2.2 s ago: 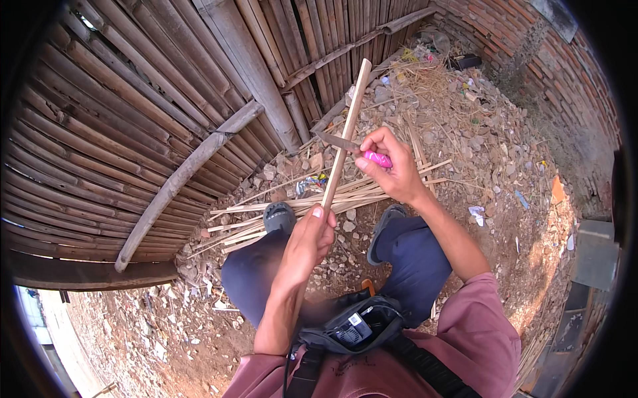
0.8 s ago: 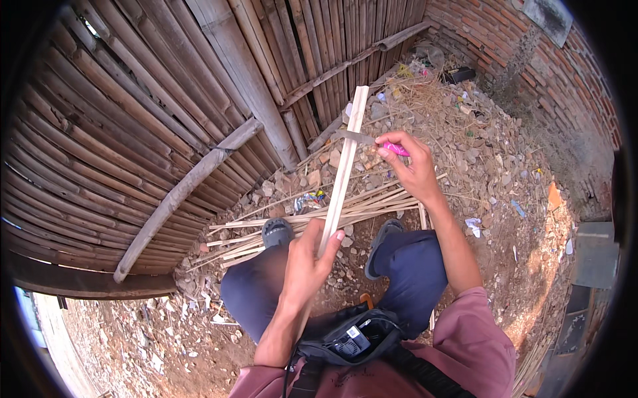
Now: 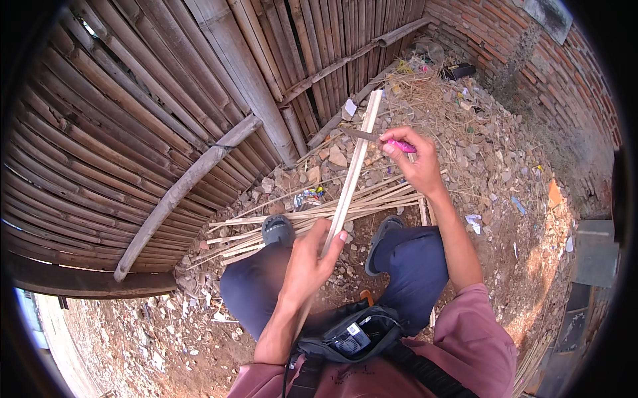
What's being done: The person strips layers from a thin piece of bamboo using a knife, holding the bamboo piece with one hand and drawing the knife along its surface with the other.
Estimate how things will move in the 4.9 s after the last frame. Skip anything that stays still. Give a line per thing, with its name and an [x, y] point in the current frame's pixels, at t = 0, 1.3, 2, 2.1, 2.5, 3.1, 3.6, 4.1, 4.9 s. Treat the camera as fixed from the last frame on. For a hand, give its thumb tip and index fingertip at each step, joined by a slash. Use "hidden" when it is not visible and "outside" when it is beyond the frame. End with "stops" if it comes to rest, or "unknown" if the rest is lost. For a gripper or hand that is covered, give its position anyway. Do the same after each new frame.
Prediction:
thin pale bamboo strip: [342, 209] [337, 209] [329, 208] [326, 208] [323, 207] [322, 205] stops
knife with pink handle: [381, 139] [374, 140] [337, 193] [334, 198] [335, 194] [350, 169] [319, 219] stops
left hand: [342, 234]/[338, 234] [346, 236]/[331, 234] [333, 230]/[327, 232] [330, 229]/[325, 232] [332, 224]/[324, 229] [320, 221]/[321, 230] [313, 219]/[322, 236] [313, 217]/[321, 248] [309, 216]/[318, 247]
right hand: [385, 146]/[383, 138] [380, 150]/[380, 139] [344, 200]/[347, 191] [341, 206]/[347, 197] [340, 203]/[348, 194] [352, 178]/[362, 177] [326, 223]/[337, 218] stops

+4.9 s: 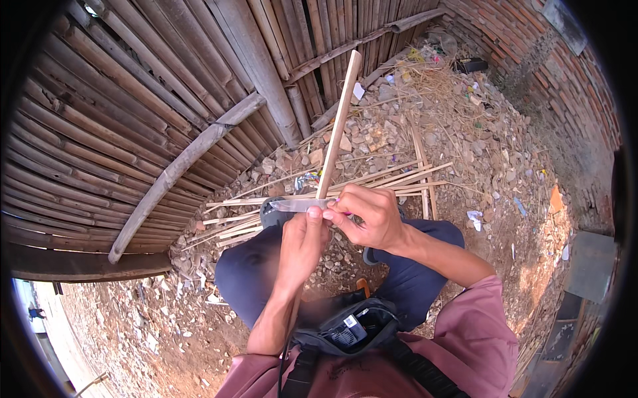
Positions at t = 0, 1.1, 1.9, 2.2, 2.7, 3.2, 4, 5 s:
left hand: [312, 204]/[320, 236] [315, 207]/[325, 220] [301, 204]/[319, 237] [306, 202]/[318, 237] [303, 198]/[323, 227] [298, 201]/[319, 234] [299, 199]/[322, 222] [295, 200]/[321, 231]

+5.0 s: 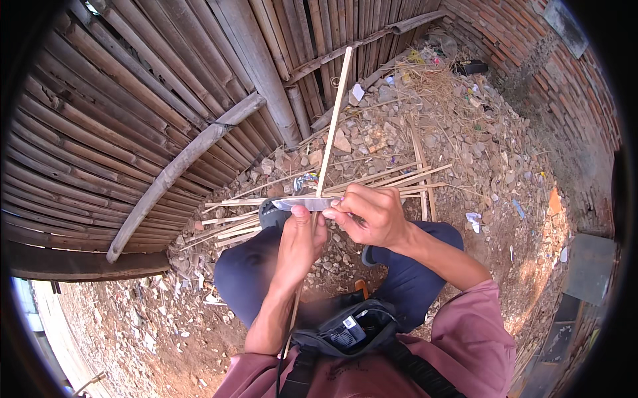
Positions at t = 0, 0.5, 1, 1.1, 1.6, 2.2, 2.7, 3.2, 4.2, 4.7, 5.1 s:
knife with pink handle: [321, 204] [322, 205] [322, 203] [322, 203] [324, 203] [322, 199] [323, 202] [323, 188] [321, 202] [319, 205] [325, 182]
left hand: [295, 201]/[321, 232] [296, 202]/[323, 227] [298, 202]/[322, 225] [298, 202]/[321, 225] [297, 199]/[323, 224] [298, 195]/[324, 222] [302, 200]/[322, 223] [324, 205]/[321, 207] [326, 215]/[325, 220] [330, 216]/[321, 222] [335, 218]/[322, 219]
right hand: [329, 212]/[344, 211] [331, 211]/[348, 211] [330, 211]/[347, 210] [330, 211]/[347, 210] [331, 209]/[346, 208] [331, 208]/[342, 205] [330, 209]/[343, 208] [330, 197]/[344, 196] [327, 208]/[343, 204] [325, 212]/[339, 212] [329, 191]/[345, 192]

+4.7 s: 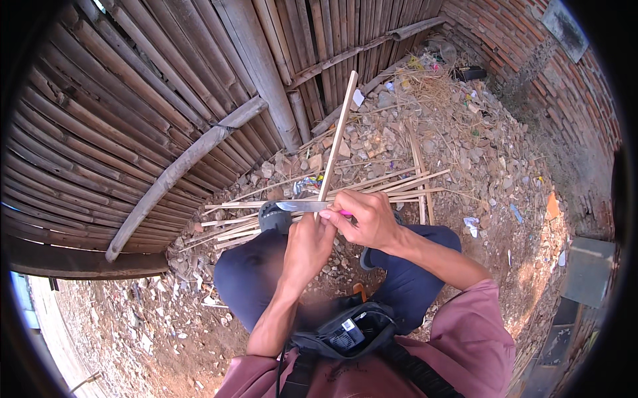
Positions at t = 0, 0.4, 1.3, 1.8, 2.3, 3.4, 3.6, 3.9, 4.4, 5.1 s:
thin pale bamboo strip: [322, 199] [321, 202] [319, 203] [317, 201] [318, 202] [321, 207] [324, 208] [329, 211] [317, 197] [340, 203]
knife with pink handle: [320, 207] [326, 184] [324, 193] [324, 185] [329, 176] [358, 135] [357, 137] [366, 141] [349, 166] [375, 133]
left hand: [331, 218]/[321, 224] [335, 220]/[322, 221] [331, 219]/[319, 222] [329, 218]/[318, 223] [328, 218]/[317, 223] [328, 224]/[319, 227] [332, 226]/[321, 228] [340, 229]/[328, 231] [323, 212]/[323, 203] [338, 253]/[320, 230]
right hand: [326, 213]/[339, 213] [329, 193]/[345, 194] [329, 193]/[345, 192] [329, 191]/[344, 191] [332, 183]/[347, 184] [357, 143]/[370, 147] [362, 140]/[375, 146] [369, 144]/[381, 146] [352, 177]/[362, 165] [358, 159]/[354, 146]

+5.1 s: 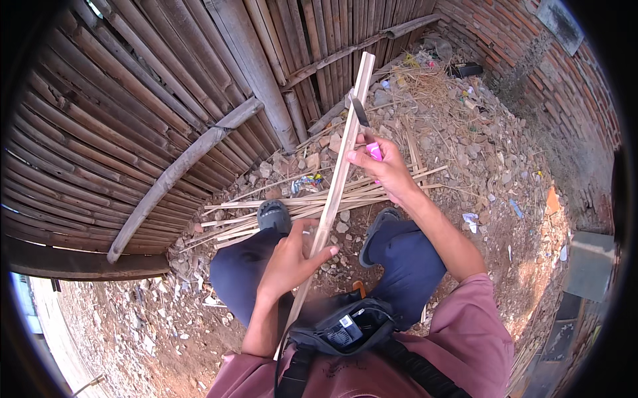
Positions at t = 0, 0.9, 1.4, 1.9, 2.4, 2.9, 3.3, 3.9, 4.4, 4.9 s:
thin pale bamboo strip: [333, 199] [314, 184] [309, 189] [311, 186] [310, 185] [313, 190] [311, 185] [314, 187] [312, 185] [309, 184]
knife with pink handle: [366, 129] [313, 205] [316, 185] [313, 203] [311, 199] [326, 165] [315, 193] [319, 184] [313, 202] [311, 208]
left hand: [333, 249]/[314, 227] [307, 226]/[309, 241] [304, 227]/[302, 235] [302, 227]/[306, 240] [297, 226]/[305, 249] [299, 226]/[308, 248] [309, 228]/[306, 238] [315, 230]/[306, 237] [312, 230]/[304, 233] [311, 228]/[304, 228]
right hand: [349, 155]/[346, 142] [318, 214]/[324, 206] [321, 195]/[330, 192] [322, 201]/[333, 197] [317, 206]/[329, 203] [325, 183]/[337, 183] [322, 201]/[334, 198] [325, 194]/[336, 193] [321, 207]/[328, 203] [318, 211]/[324, 206]

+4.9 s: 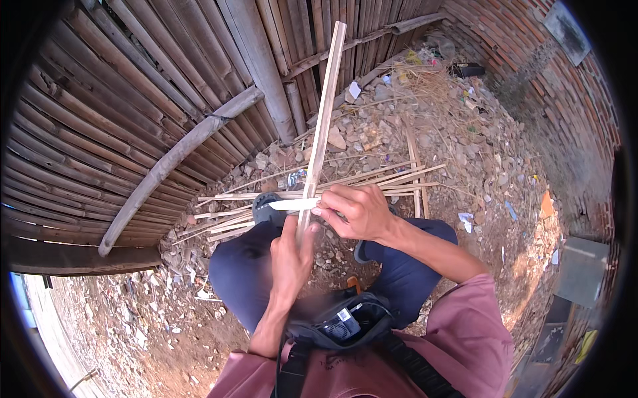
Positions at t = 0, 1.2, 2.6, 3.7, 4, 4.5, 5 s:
thin pale bamboo strip: [312, 179] [322, 178] [321, 179] [318, 181] [314, 185] [313, 183] [330, 186]
knife with pink handle: [315, 204] [333, 164] [323, 194] [317, 206] [322, 186] [329, 164] [370, 141]
left hand: [313, 225]/[305, 224] [313, 228]/[309, 213] [317, 229]/[306, 210] [312, 226]/[316, 231] [310, 229]/[310, 232] [307, 224]/[310, 232] [315, 224]/[328, 230]
right hand: [322, 208]/[328, 202] [338, 178]/[347, 177] [335, 184]/[344, 182] [323, 208]/[334, 204] [327, 190]/[339, 189] [334, 178]/[339, 158] [357, 151]/[338, 146]

